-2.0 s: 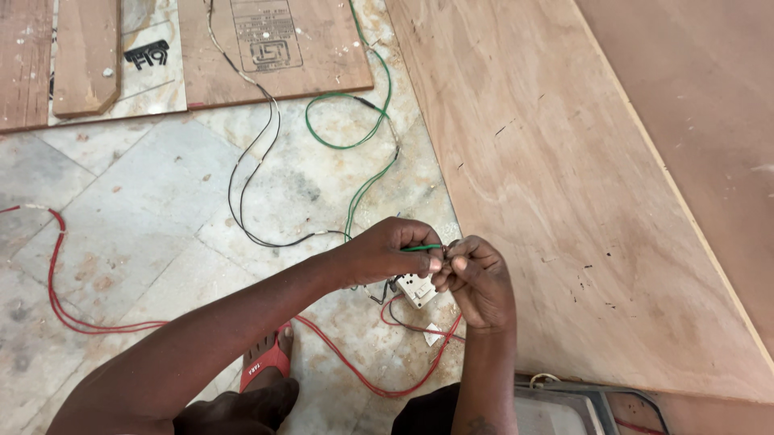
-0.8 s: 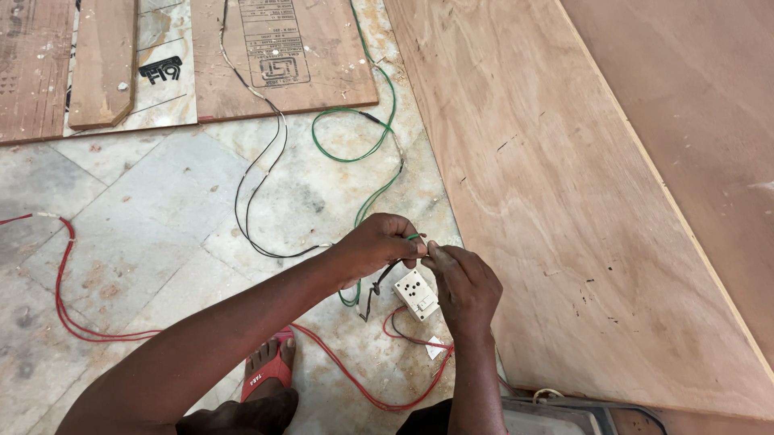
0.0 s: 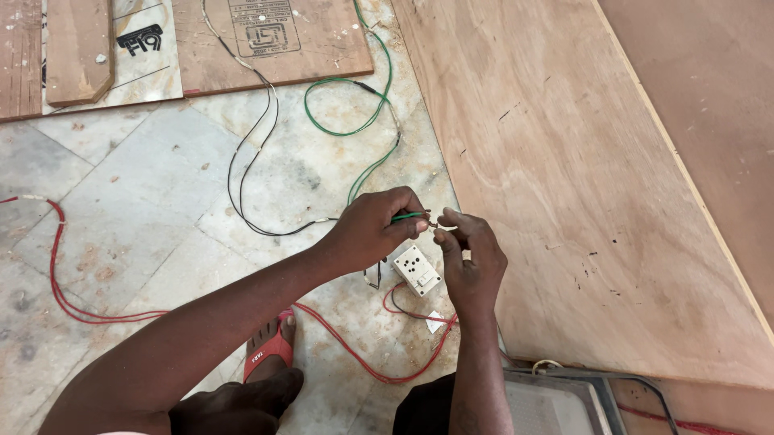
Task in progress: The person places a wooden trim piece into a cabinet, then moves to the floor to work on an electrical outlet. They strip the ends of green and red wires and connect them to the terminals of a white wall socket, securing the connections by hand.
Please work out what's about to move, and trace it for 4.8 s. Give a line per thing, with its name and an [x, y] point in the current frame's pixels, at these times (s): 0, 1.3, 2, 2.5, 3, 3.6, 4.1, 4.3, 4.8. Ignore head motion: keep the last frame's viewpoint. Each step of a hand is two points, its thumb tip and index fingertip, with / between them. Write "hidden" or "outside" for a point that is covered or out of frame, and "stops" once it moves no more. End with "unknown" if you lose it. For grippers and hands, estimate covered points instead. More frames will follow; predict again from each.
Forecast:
green electrical wire: [363, 180] [369, 176] [363, 181] [363, 180] [362, 183] [359, 179] [379, 160] [358, 174] [357, 179]
left hand: [423, 226]/[415, 222] [428, 208]/[435, 203] [430, 213]/[424, 214] [439, 226]/[432, 226] [440, 231]/[433, 230] [428, 230]/[426, 223] [408, 198]/[405, 192] [418, 210]/[415, 208] [422, 232]/[425, 218]
right hand: [441, 227]/[448, 214] [439, 225]/[449, 218] [448, 227]/[450, 217] [453, 232]/[456, 222] [451, 231]/[450, 229] [453, 240]/[448, 241] [483, 228]/[479, 234] [463, 232]/[472, 227] [455, 227]/[442, 234]

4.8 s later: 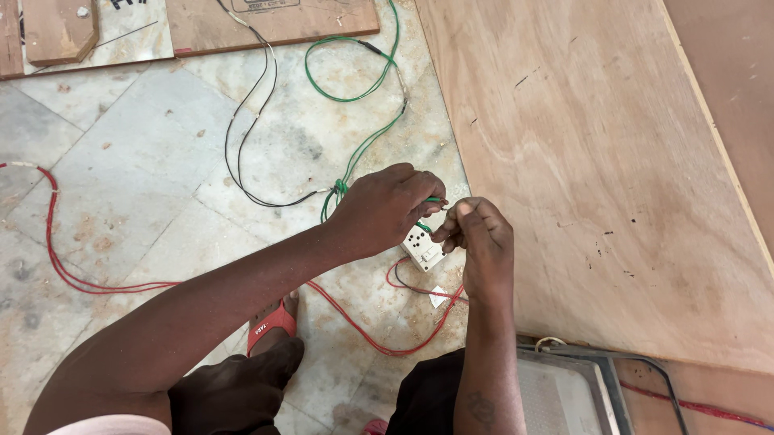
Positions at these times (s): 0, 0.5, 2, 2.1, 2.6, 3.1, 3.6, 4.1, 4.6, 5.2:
left hand: [431, 209]/[434, 195] [433, 206]/[436, 195] [439, 230]/[435, 232] [439, 232]/[437, 233] [444, 226]/[438, 224] [439, 197]/[427, 197] [419, 212]/[424, 203] [428, 210]/[419, 207] [423, 212]/[418, 206] [440, 214]/[434, 205]
right hand: [467, 204]/[452, 211] [458, 204]/[459, 215] [456, 222]/[451, 221] [458, 221]/[454, 221] [462, 212]/[457, 215] [453, 202]/[443, 200] [453, 207]/[442, 218] [436, 214]/[443, 205] [450, 209]/[444, 213] [456, 211]/[455, 209]

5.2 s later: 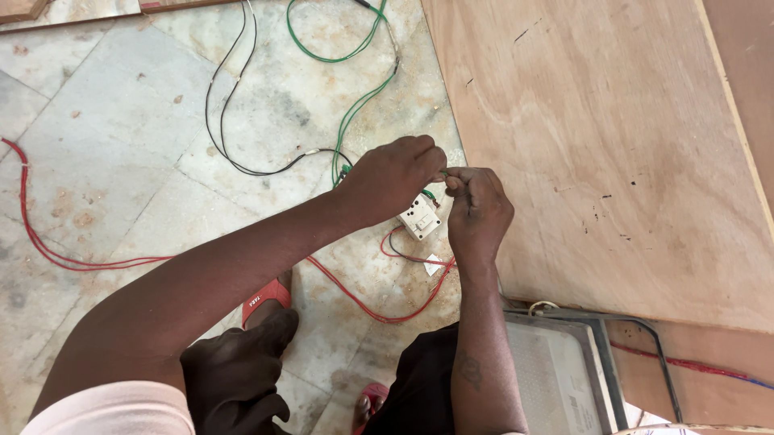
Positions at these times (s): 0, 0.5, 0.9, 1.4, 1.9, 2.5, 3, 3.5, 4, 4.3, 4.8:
green electrical wire: [347, 117] [371, 130] [382, 124] [360, 146] [365, 151] [353, 158] [345, 158] [338, 168] stops
left hand: [435, 180]/[430, 170] [468, 135]/[457, 138] [498, 174]/[487, 175] [401, 246]/[400, 254] [431, 272]/[421, 272] [394, 217]/[400, 200] [398, 223]/[393, 215] [416, 233]/[411, 231] [406, 216]/[404, 220] [407, 211]/[404, 208] [407, 205]/[408, 205]
right hand: [453, 176]/[451, 175] [466, 175]/[455, 154] [512, 175]/[498, 170] [417, 262]/[418, 258] [435, 282]/[425, 284] [435, 264]/[431, 261] [439, 242]/[437, 243] [422, 241]/[424, 244] [424, 233]/[434, 228] [428, 231]/[440, 225] [427, 226]/[438, 214]

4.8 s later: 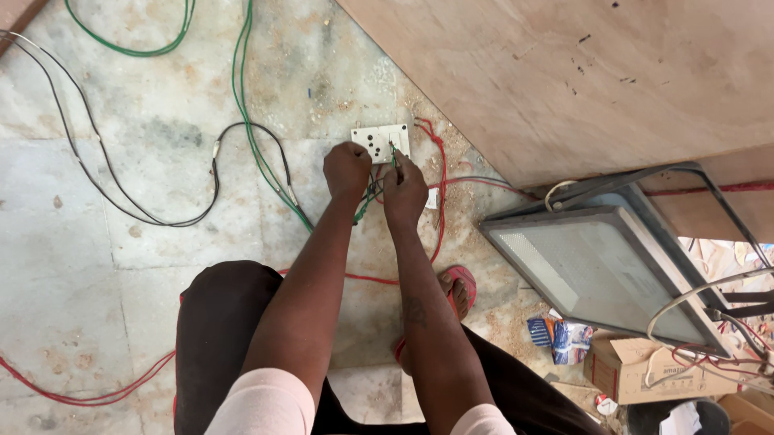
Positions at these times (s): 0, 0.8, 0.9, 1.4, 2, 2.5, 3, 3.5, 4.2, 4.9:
green electrical wire: [264, 169] [243, 169] [240, 169] [240, 175] [230, 182] [235, 178] [232, 187] [234, 177] [235, 167] [206, 123]
red electrical wire: [382, 280] [382, 280] [382, 280] [382, 280] [382, 280] [382, 280] [382, 280] [382, 280] [382, 280] [400, 280]
left hand: [363, 155]/[364, 154] [367, 156]/[361, 155] [367, 155]/[361, 155] [367, 156]/[362, 155] [367, 155]/[363, 155] [369, 153]/[365, 153] [370, 156]/[363, 157] [368, 152]/[364, 155] [363, 151]/[363, 151] [367, 156]/[344, 156]
right hand: [394, 171]/[399, 151] [387, 167]/[389, 152] [387, 166]/[388, 153] [385, 162]/[391, 151] [381, 158]/[382, 149] [382, 151]/[384, 150] [384, 156]/[389, 151] [381, 149]/[384, 150] [374, 148]/[377, 149] [439, 166]/[438, 160]

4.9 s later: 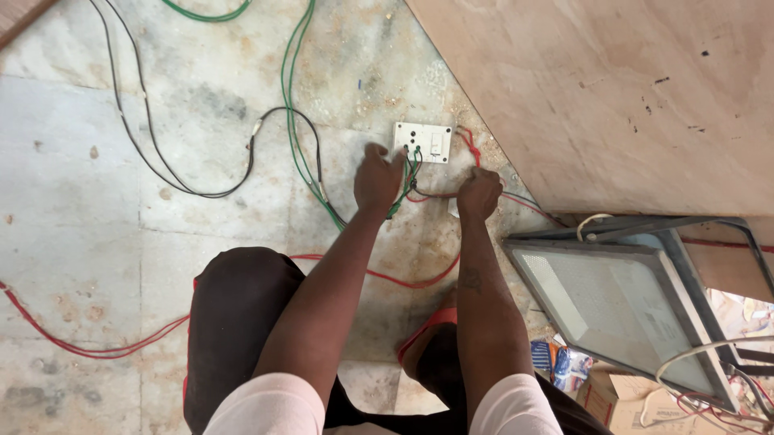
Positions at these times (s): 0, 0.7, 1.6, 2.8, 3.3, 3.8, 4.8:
red electrical wire: [417, 284] [423, 299] [465, 257] [460, 276] [456, 274] [447, 280] [442, 283]
left hand: [407, 157]/[383, 154] [411, 199]/[386, 167] [510, 196]/[516, 186] [501, 164]/[499, 168] [500, 168]/[499, 172] [500, 175]/[518, 173] [478, 136]/[499, 140]
right hand: [472, 178]/[471, 171] [503, 189]/[497, 186] [518, 216]/[516, 208] [530, 183]/[519, 184] [519, 193]/[510, 197] [528, 189]/[511, 202] [503, 200]/[502, 179]

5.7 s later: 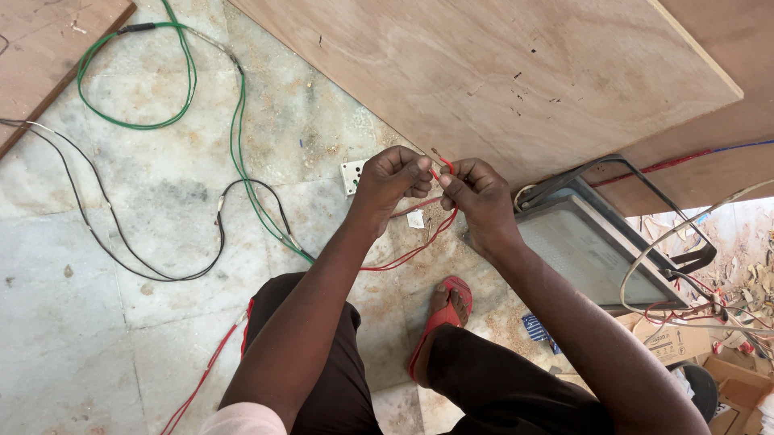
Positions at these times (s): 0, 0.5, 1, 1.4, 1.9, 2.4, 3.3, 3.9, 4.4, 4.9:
red electrical wire: [411, 254] [416, 264] [408, 274] [400, 297] [393, 319] stops
white socket and switch box: [356, 176] [356, 176] [356, 176] [356, 176] [356, 176] [356, 176] [376, 179] stops
left hand: [424, 161]/[425, 166] [421, 161]/[422, 165] [381, 217]/[347, 201] [373, 232]/[353, 220] [370, 215]/[347, 190] [370, 201]/[342, 163] [354, 195]/[349, 171] [370, 196]/[352, 178] [383, 223]/[374, 230] [379, 207]/[362, 188]
right hand: [444, 178]/[445, 175] [445, 176]/[443, 174] [433, 175]/[434, 172] [405, 189]/[406, 189] [390, 204]/[391, 204] [392, 206]/[392, 205] [372, 194]/[384, 200] [378, 194]/[389, 198] [394, 183]/[404, 192] [386, 187]/[399, 188]

